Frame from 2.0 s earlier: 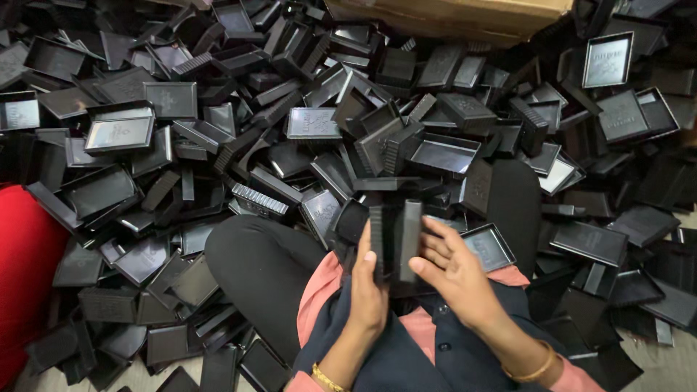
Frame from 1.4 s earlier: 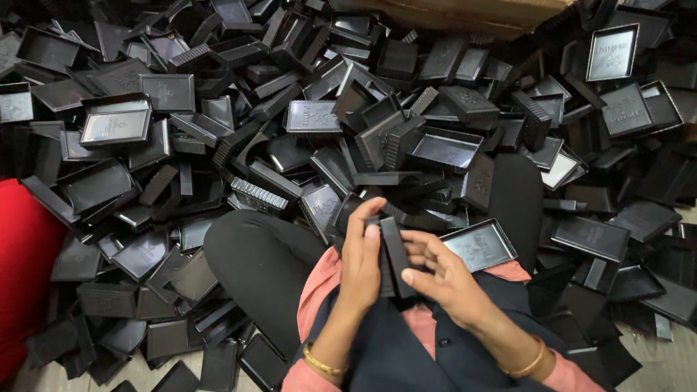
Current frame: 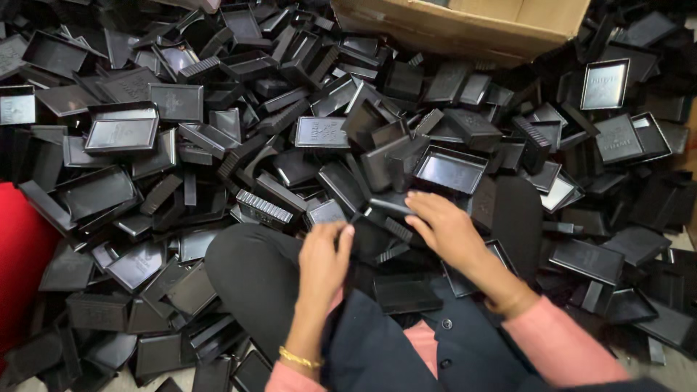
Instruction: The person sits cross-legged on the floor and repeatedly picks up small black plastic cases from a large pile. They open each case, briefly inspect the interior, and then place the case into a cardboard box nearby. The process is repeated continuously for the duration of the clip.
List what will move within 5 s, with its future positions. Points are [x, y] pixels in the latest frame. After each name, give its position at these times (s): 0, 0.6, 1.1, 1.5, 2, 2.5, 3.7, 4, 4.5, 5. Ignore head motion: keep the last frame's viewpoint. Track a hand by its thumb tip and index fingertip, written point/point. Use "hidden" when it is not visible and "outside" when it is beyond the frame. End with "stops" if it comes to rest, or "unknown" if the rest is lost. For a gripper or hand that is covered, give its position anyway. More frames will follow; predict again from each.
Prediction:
black plastic case: [392, 209] [416, 214] [411, 223] [394, 259] [366, 217] hidden hidden hidden hidden hidden
black ribbed case half: [346, 229] [335, 214] [354, 236] hidden hidden hidden hidden hidden hidden hidden
black plastic case: hidden hidden hidden hidden hidden [398, 160] [368, 210] [371, 198] [390, 207] [385, 147]
black plastic case half: hidden hidden hidden hidden hidden [450, 170] [405, 188] [386, 181] hidden hidden
left hand: [350, 229]/[344, 223] [331, 224]/[329, 198] [319, 201]/[347, 187] [376, 210]/[380, 214] [327, 210]/[335, 209] [385, 168]/[370, 141] [357, 178]/[371, 158] [357, 163]/[356, 126] [382, 166]/[376, 173] [340, 182]/[348, 184]
right hand: [407, 220]/[407, 200] [430, 235]/[440, 213] [412, 263]/[420, 223] [414, 271]/[395, 242] [394, 216]/[417, 210] [449, 169]/[455, 144] [400, 208]/[414, 168] [384, 195]/[394, 148] [395, 196]/[378, 192] [407, 161]/[418, 147]

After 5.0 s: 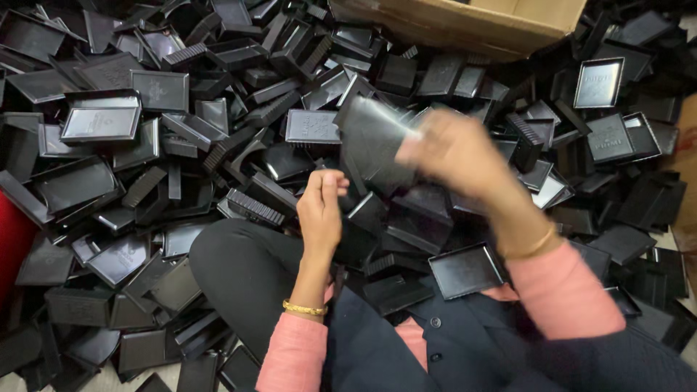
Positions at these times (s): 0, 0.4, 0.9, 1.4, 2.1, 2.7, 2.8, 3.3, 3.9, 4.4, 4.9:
black plastic case: hidden [383, 141] [361, 190] [381, 197] [372, 231] [475, 37] outside hidden hidden hidden hidden
black plastic case half: hidden [436, 138] [450, 167] [402, 197] hidden hidden hidden hidden hidden hidden hidden
black embossed plastic case: [313, 126] [313, 126] [313, 126] [313, 126] [313, 126] [312, 130] [318, 138] [367, 216] [376, 224] [392, 111] hidden
black plastic case half: hidden hidden hidden hidden hidden hidden [257, 205] [338, 207] hidden hidden hidden
left hand: [331, 176]/[339, 178] [394, 168]/[398, 134] [327, 159]/[356, 150] [361, 166]/[381, 150] [328, 190]/[334, 204] [309, 206]/[289, 198] [308, 211]/[295, 209] [323, 195]/[326, 175] [346, 194]/[365, 189] [344, 162]/[336, 164] [309, 178]/[294, 147]
right hand: [400, 156]/[411, 142] [441, 140]/[433, 126] [445, 186]/[465, 176] [387, 229]/[416, 180] [385, 244]/[395, 225] [330, 157]/[323, 126] [338, 160]/[329, 128] [366, 249]/[378, 194] [392, 234]/[374, 215] [419, 132]/[429, 136] [445, 194]/[447, 167]

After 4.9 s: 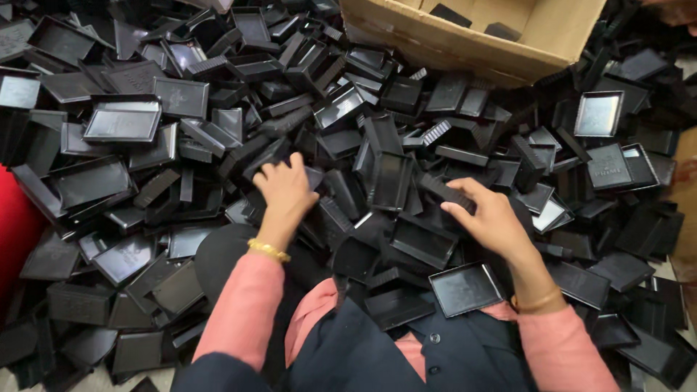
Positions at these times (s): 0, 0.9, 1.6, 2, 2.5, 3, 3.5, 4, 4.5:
black plastic case: [446, 194] [384, 232] [486, 11] hidden hidden hidden hidden hidden hidden
black plastic case half: [305, 177] [372, 232] hidden hidden hidden hidden hidden hidden hidden
black plastic case: hidden [275, 167] [284, 160] [281, 177] [355, 220] [374, 223] [377, 247] [452, 56] hidden
black ribbed case half: hidden hidden hidden [412, 192] [373, 223] hidden hidden hidden hidden
left hand: [314, 189]/[301, 159] [354, 198]/[386, 195] [303, 154]/[283, 146] [285, 187]/[260, 155] [328, 190]/[350, 185] [339, 196]/[366, 184] [354, 194]/[347, 215] [359, 152]/[355, 151] [355, 185]/[345, 167]
right hand: [447, 212]/[450, 186] [398, 262]/[388, 223] [460, 97]/[455, 85] [403, 202]/[417, 176] [378, 262]/[389, 222] [384, 259]/[389, 216] [404, 249]/[380, 246] [487, 94]/[483, 93] [441, 242]/[462, 209]

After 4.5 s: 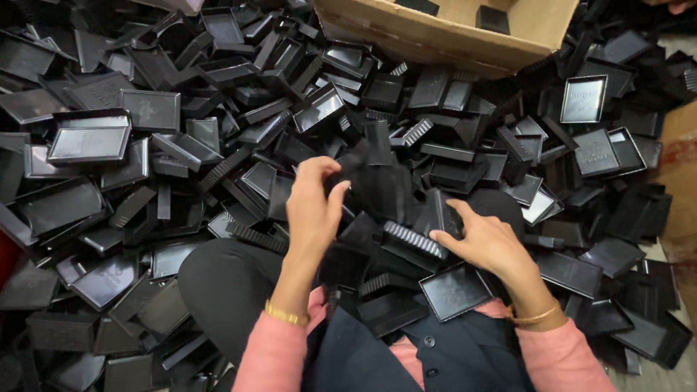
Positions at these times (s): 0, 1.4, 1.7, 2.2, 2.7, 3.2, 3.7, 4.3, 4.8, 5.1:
black plastic case: [438, 216] [380, 245] [370, 197] [444, 96] [444, 96] [444, 96] [444, 96] [444, 96] [445, 106] [460, 21]
black plastic case: hidden hidden hidden [369, 178] [381, 216] [393, 218] [393, 223] [372, 228] outside hidden
black plastic case: hidden hidden hidden hidden hidden hidden hidden hidden [378, 139] [326, 163]
left hand: [343, 187]/[332, 170] [334, 195]/[344, 214] [328, 178]/[338, 176] [366, 169]/[348, 161] [350, 187]/[373, 174] [360, 196]/[372, 169] [373, 199]/[389, 171] [348, 188]/[339, 202] [364, 156]/[360, 114] [315, 179]/[310, 128]
right hand: [434, 238]/[453, 202] [403, 275]/[410, 249] [404, 218]/[416, 201] [408, 196]/[422, 182] [389, 251]/[407, 232] [398, 239]/[411, 199] [398, 245]/[408, 203] [385, 247]/[400, 237] [445, 135]/[432, 76] [463, 56]/outside

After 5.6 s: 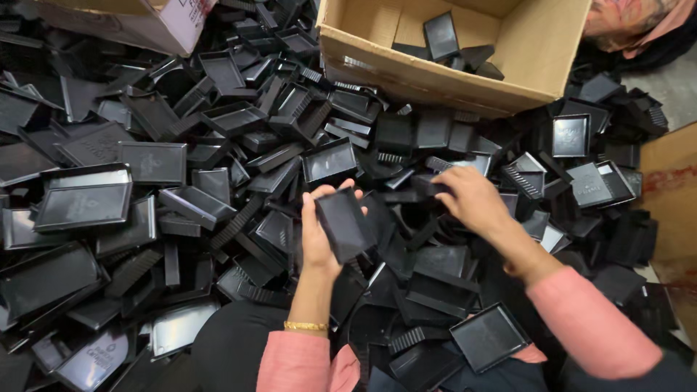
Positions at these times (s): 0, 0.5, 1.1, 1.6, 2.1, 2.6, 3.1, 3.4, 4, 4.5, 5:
black plastic case: [344, 224] [364, 227] [380, 227] [379, 231] [417, 159] [457, 27] hidden hidden hidden hidden hidden
black ribbed case half: [429, 185] [377, 218] hidden hidden hidden hidden hidden hidden hidden hidden hidden
black plastic case: [330, 162] [330, 162] [330, 162] [330, 162] [330, 162] [337, 208] [371, 247] [370, 244] [381, 266] hidden hidden
black plastic case half: hidden hidden hidden hidden hidden [401, 183] [387, 232] [398, 241] hidden hidden hidden
black plastic case: hidden hidden hidden hidden hidden hidden hidden hidden hidden [338, 190] [366, 229]
black ribbed case half: hidden hidden hidden hidden hidden hidden hidden hidden hidden [450, 161] [399, 245]
left hand: [304, 193]/[332, 186] [336, 200]/[368, 188] [340, 202]/[369, 190] [338, 210]/[365, 199] [366, 200]/[358, 181] [346, 212]/[328, 194] [346, 205]/[368, 195] [334, 209]/[368, 195] [340, 221]/[342, 239] [361, 209]/[340, 191] [356, 219]/[363, 191]
right hand: [438, 199]/[434, 179] [395, 252]/[403, 234] [398, 261]/[405, 244] [402, 257]/[413, 237] [454, 161]/[461, 141] [423, 198]/[415, 181] [395, 260]/[400, 234] [393, 270]/[409, 224] [387, 284]/[394, 264] [417, 165]/[433, 146] [404, 276]/[411, 222]

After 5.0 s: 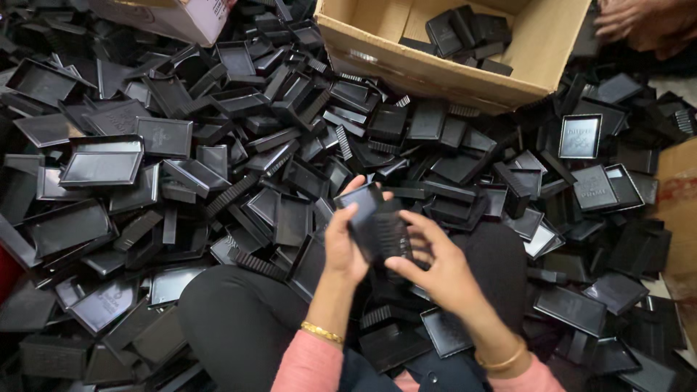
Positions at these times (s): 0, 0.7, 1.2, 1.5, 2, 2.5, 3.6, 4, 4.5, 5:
black plastic case: [360, 216] [377, 254] [446, 59] hidden hidden hidden hidden hidden hidden hidden
black plastic case: hidden hidden [293, 217] [295, 220] [305, 232] [354, 229] [470, 11] hidden hidden hidden
black plastic case half: hidden hidden hidden [369, 196] [386, 185] [365, 229] hidden hidden hidden hidden
black plastic case half: hidden hidden hidden hidden hidden hidden [333, 196] [361, 224] [358, 233] [358, 230]
left hand: [350, 205]/[361, 179] [365, 204]/[357, 220] [300, 208]/[286, 199] [282, 218]/[271, 191] [287, 220]/[290, 197] [312, 205]/[344, 192] [343, 195]/[312, 184] [355, 195]/[356, 189] [332, 207]/[356, 189] [340, 212]/[359, 190]
right hand: [392, 264]/[406, 213] [401, 252]/[380, 259] [471, 111]/[453, 110] [377, 203]/[356, 180] [393, 196]/[403, 175] [363, 266]/[373, 225] [436, 98]/[439, 81] [371, 250]/[385, 206] [383, 248]/[383, 212] [361, 262]/[384, 216]

